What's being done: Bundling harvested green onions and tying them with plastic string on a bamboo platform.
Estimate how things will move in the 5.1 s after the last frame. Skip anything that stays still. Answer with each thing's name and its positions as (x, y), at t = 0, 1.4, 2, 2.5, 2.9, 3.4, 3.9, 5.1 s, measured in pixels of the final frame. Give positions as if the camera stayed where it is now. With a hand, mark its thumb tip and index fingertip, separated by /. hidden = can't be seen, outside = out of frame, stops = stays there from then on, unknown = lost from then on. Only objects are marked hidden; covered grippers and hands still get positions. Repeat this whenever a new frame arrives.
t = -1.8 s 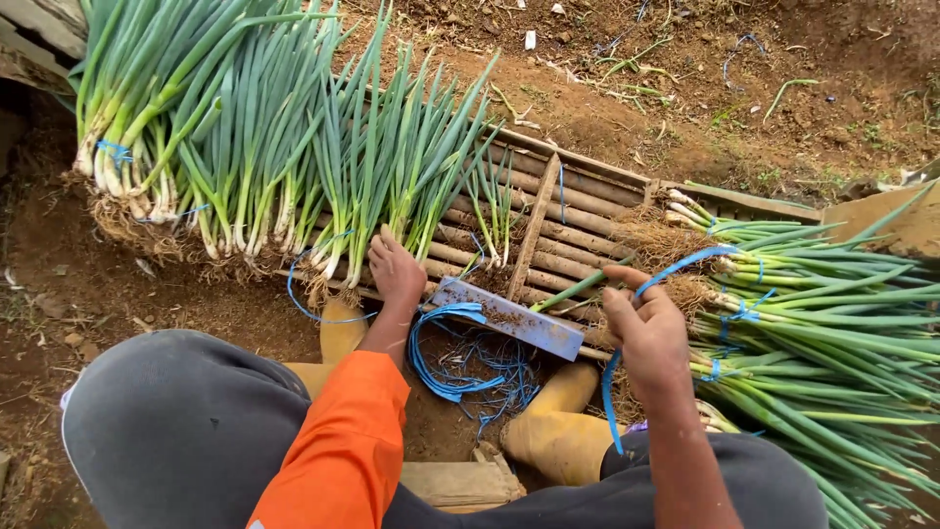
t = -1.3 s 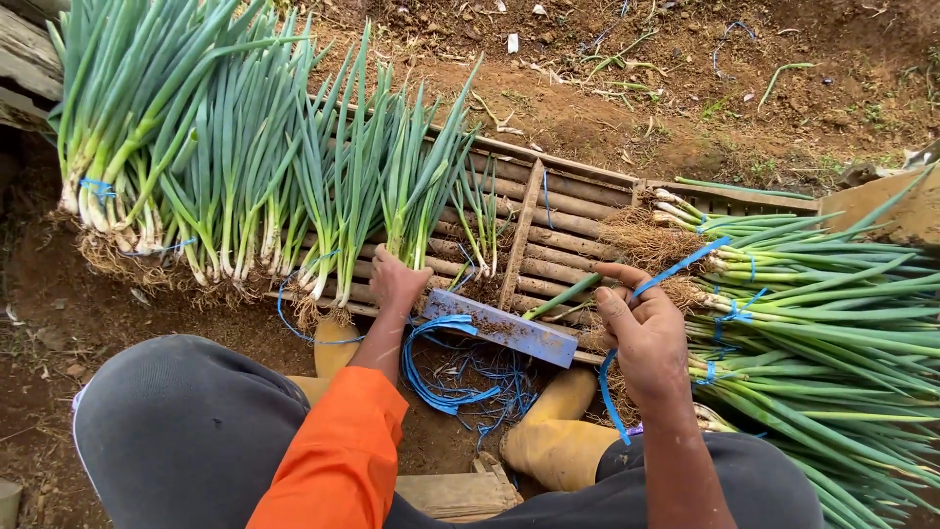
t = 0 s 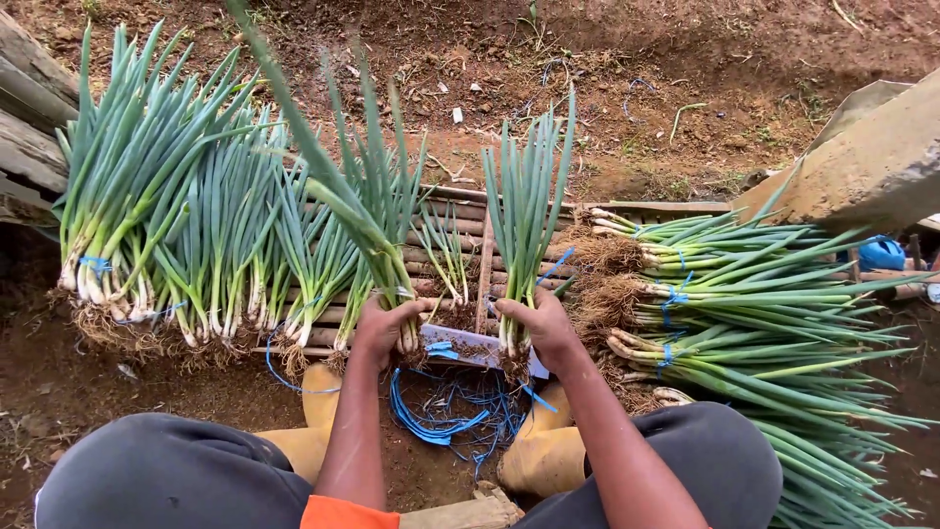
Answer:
bunch of green onions: (523, 235) (538, 237) (535, 239) (500, 215) (513, 223) (455, 229) (435, 226) (226, 215)
handful of green onions: (367, 220) (267, 233) hidden hidden hidden hidden hidden hidden
strip of blue plastic string: (540, 282) (544, 271) (545, 272) (543, 266) (545, 279) (534, 387) (547, 288) (573, 387)
left hand: (423, 299)/(409, 299) (264, 296)/(233, 289) (367, 321)/(356, 313) (515, 293)/(494, 280) (538, 317)/(507, 277) (497, 296)/(481, 295) (509, 299)/(495, 285) (330, 256)/(313, 252)
right hand: (494, 300)/(505, 297) (502, 292)/(509, 294) (495, 298)/(504, 298) (506, 299)/(521, 291) (516, 336)/(504, 310) (523, 318)/(514, 287) (546, 309)/(536, 306) (486, 379)/(495, 369)

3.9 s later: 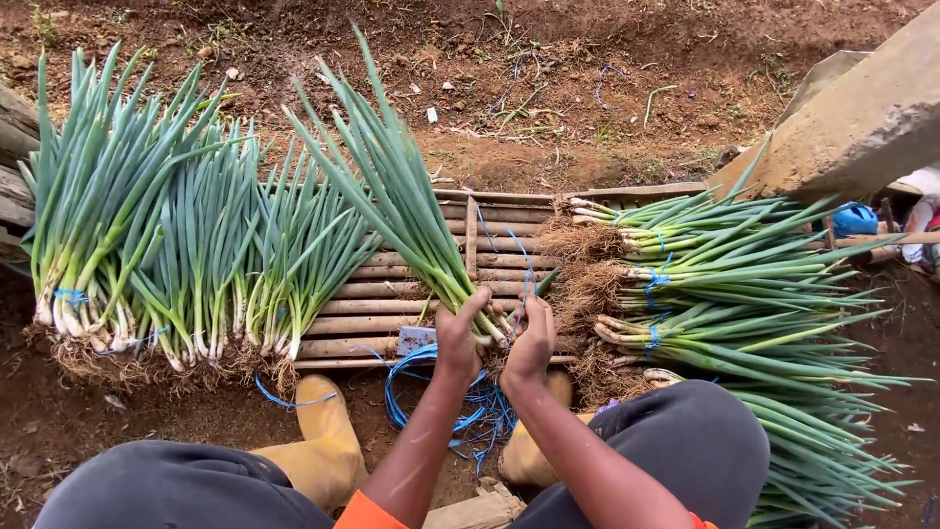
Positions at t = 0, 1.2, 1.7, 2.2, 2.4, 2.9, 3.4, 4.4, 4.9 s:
bunch of green onions: (414, 228) (198, 234) (447, 228) (484, 233) (485, 232) (474, 237) (442, 240) (363, 269) (371, 262)
strip of blue plastic string: (529, 279) (564, 374) (495, 286) (512, 321) (519, 336) (537, 372) (502, 379) (434, 293) (445, 287)
left hand: (491, 293)/(478, 280) (311, 265)/(293, 264) (489, 306)/(481, 300) (502, 323)/(491, 313) (497, 324)/(484, 315) (497, 318)/(485, 316) (476, 302)/(465, 301) (433, 307)/(434, 298) (428, 275)/(463, 265)
right hand: (530, 300)/(520, 298) (479, 375)/(487, 364) (506, 294)/(497, 283) (490, 305)/(485, 298) (494, 309)/(490, 309) (496, 311)/(491, 315) (483, 307)/(473, 298) (452, 326)/(442, 297) (456, 334)/(434, 306)

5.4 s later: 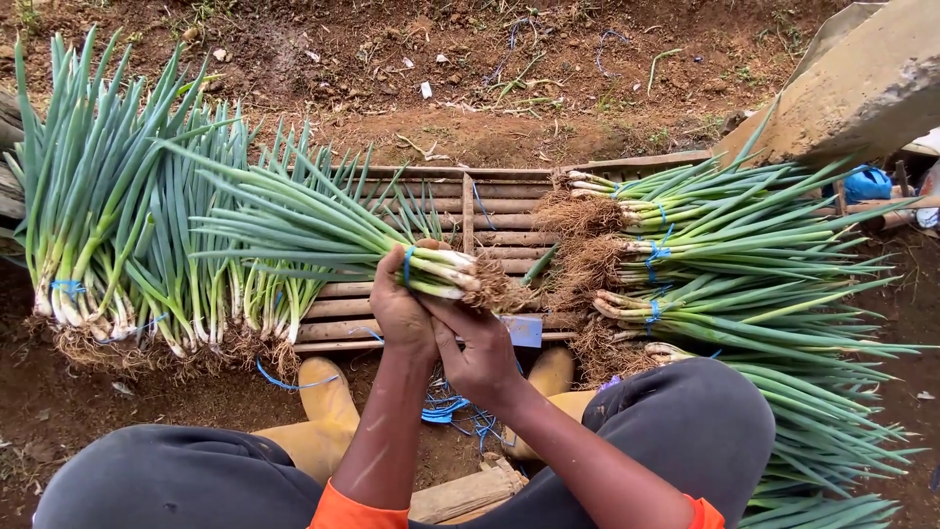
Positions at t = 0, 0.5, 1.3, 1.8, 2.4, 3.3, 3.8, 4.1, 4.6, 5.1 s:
bunch of green onions: (345, 240) (405, 223) (460, 218) (441, 271) (430, 277) (453, 250) (428, 254) (428, 259) (436, 264) (448, 261)
strip of blue plastic string: (407, 266) (448, 274) (560, 338) hidden hidden hidden (442, 288) (434, 300) (456, 289) (450, 289)
left hand: (397, 254)/(429, 247) (448, 259)/(480, 271) (490, 289)/(472, 292) (463, 325)/(449, 341) (450, 326)/(417, 318) (449, 318)/(453, 304) (433, 301)/(435, 302) (437, 306)/(440, 305) (452, 310)/(451, 303) (442, 310)/(439, 286)
right hand: (439, 313)/(413, 287) (477, 306)/(487, 288) (483, 291)/(487, 276) (466, 335)/(457, 342) (455, 333)/(454, 342) (458, 309)/(453, 316) (442, 294)/(435, 303) (440, 312)/(435, 296) (452, 303)/(450, 299) (456, 298)/(455, 296)

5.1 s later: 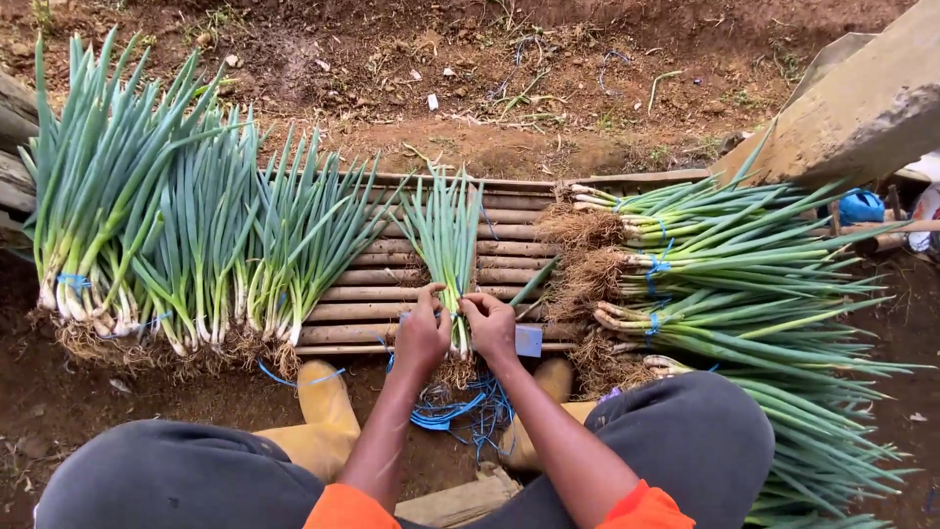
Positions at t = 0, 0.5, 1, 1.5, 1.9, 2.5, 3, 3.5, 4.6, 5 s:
strip of blue plastic string: (452, 293) (445, 293) (438, 301) (466, 290) (465, 291) (465, 292) (455, 300) (457, 312) (459, 318) (457, 319)
left hand: (444, 313)/(442, 289) (446, 299)/(438, 280) (442, 300)/(439, 282) (453, 307)/(457, 293) (453, 310)/(449, 304) (454, 315)/(453, 304) (451, 306)/(448, 310) (452, 314)/(454, 316) stops
right hand: (457, 302)/(457, 299) (458, 298)/(455, 302) (440, 309)/(436, 306) (461, 298)/(456, 296) (460, 300)/(454, 313) (460, 296)/(459, 307) (465, 307)/(462, 295) (463, 312)/(455, 312) (475, 317)/(473, 319) (462, 329)/(462, 326)

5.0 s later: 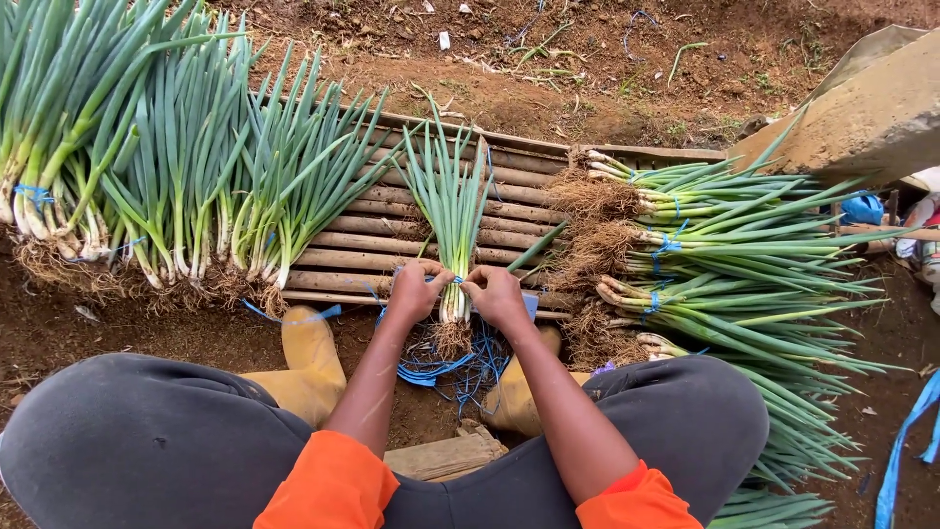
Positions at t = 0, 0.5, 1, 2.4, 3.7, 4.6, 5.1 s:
left hand: (453, 276)/(450, 280) (449, 271)/(446, 278) (434, 266)/(431, 282) (441, 279)/(437, 284) (454, 284)/(452, 284) (466, 275)/(461, 271) (457, 281)/(459, 275)

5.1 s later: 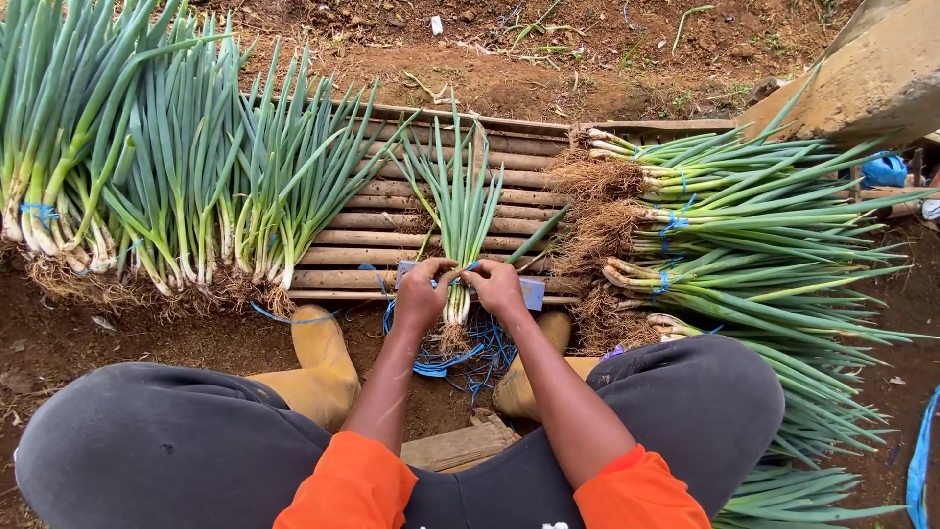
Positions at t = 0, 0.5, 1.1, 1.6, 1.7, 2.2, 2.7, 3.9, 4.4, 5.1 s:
bunch of green onions: (463, 232) (465, 233) (466, 237) (468, 229) (468, 229) (467, 228) (466, 229) (470, 236) (466, 237) (692, 183)
strip of blue plastic string: (466, 270) (472, 269) (466, 268) (469, 276) (469, 276) (470, 274) (469, 274) (466, 281) (455, 287) (603, 241)
left hand: (456, 272)/(458, 266) (466, 285)/(464, 280) (469, 282)/(465, 278) (465, 276)/(462, 278) (466, 276)/(461, 278) (460, 274)/(462, 274) (465, 274)/(462, 275) (458, 276)/(460, 281) (480, 298)/(446, 281) (599, 282)/(586, 242)
right hand: (463, 273)/(463, 269) (465, 277)/(462, 276) (468, 288)/(475, 270) (472, 279)/(484, 271) (473, 277)/(482, 271) (472, 279)/(473, 277) (470, 278)/(466, 278) (472, 288)/(472, 289) (481, 258)/(479, 278) (701, 174)/(688, 167)

